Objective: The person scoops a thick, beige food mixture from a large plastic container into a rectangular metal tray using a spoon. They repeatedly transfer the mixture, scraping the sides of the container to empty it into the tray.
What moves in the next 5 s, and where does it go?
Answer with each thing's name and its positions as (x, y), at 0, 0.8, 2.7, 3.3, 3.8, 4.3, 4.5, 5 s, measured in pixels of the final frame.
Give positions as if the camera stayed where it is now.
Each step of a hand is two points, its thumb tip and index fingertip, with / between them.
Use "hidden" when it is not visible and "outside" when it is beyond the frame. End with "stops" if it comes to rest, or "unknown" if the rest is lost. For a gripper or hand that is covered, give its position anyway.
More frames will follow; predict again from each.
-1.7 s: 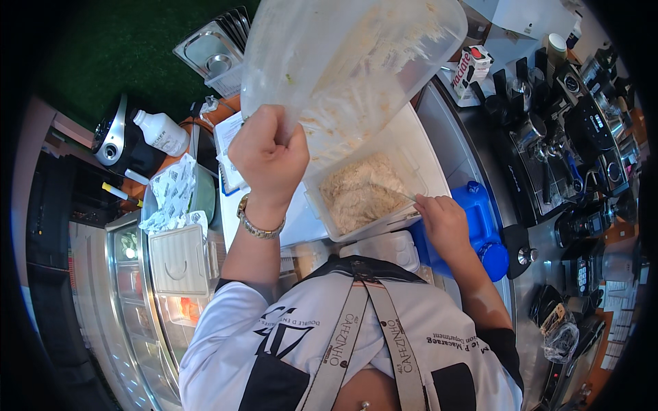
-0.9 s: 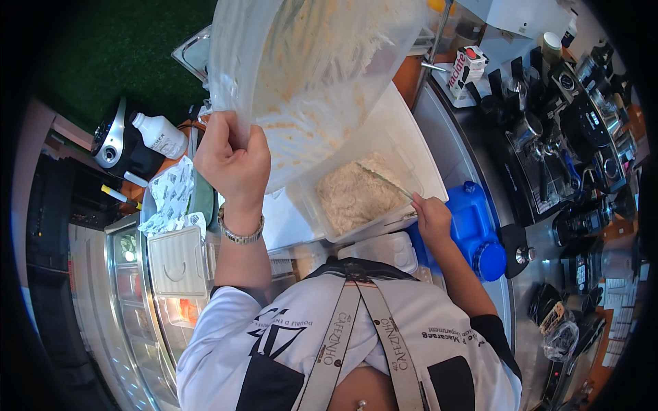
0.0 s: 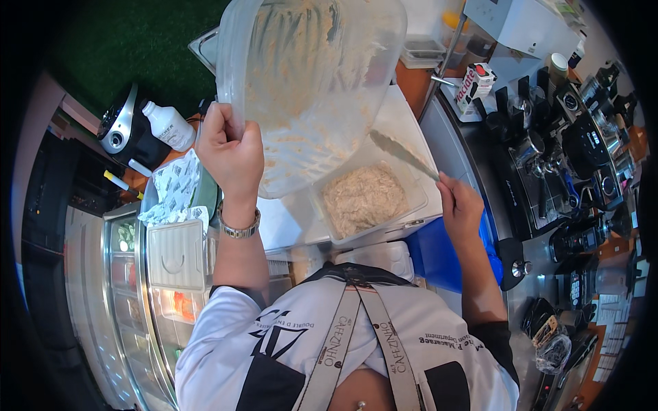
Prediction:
large translucent plastic container: (308, 84) (309, 81) hidden (319, 84) (332, 86) (305, 83) (305, 83) (339, 95)
pale green spatula: (411, 160) (391, 203) (395, 197) (409, 154) (405, 176) (403, 199) (413, 189) (370, 23)
right hand: (437, 185)/(440, 180) (412, 227)/(413, 216) (415, 214)/(417, 207) (440, 179)/(443, 175) (422, 196)/(421, 188) (424, 221)/(426, 217) (435, 210)/(439, 207) (415, 37)/(389, 28)

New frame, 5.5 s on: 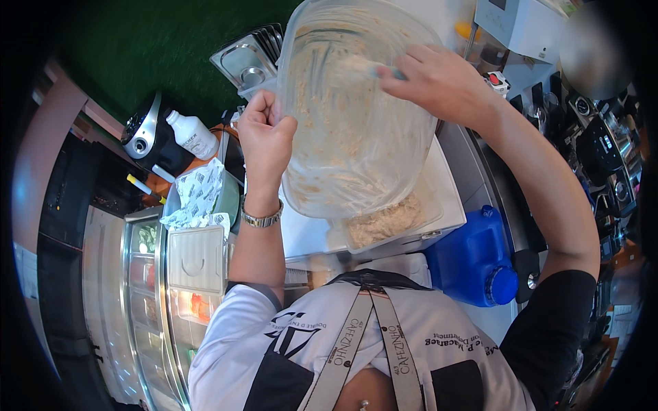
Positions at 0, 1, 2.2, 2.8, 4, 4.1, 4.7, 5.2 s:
large translucent plastic container: (357, 108) (361, 100) (346, 94) (348, 91) stops
pale green spatula: (378, 71) (408, 61) (382, 138) (391, 147) (389, 96) (391, 51) (393, 52) (384, 43)
left hand: (288, 120)/(283, 116) (297, 122)/(289, 119) (291, 128)/(281, 130) (286, 136)/(275, 141) stops
right hand: (405, 84)/(390, 78) (423, 80)/(412, 65) (394, 151)/(393, 145) (409, 165)/(395, 152) (417, 127)/(407, 112) (417, 84)/(406, 69) (414, 81)/(403, 66) (410, 72)/(398, 56)

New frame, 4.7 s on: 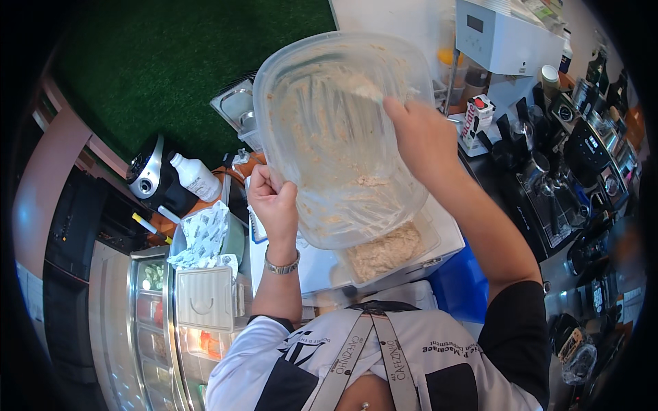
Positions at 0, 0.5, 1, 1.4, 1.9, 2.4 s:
pale green spatula: (381, 98) (373, 90) (371, 91) (374, 134) (367, 149) (359, 162)
left hand: (288, 183)/(277, 188) (289, 181)/(278, 186) (285, 180)/(276, 184) (282, 179)/(273, 182) (288, 172)/(276, 178) (290, 169)/(279, 177)
right hand: (403, 123)/(391, 111) (399, 116)/(387, 102) (397, 121)/(381, 103) (399, 155)/(389, 145) (391, 168)/(376, 154) (384, 184)/(370, 165)

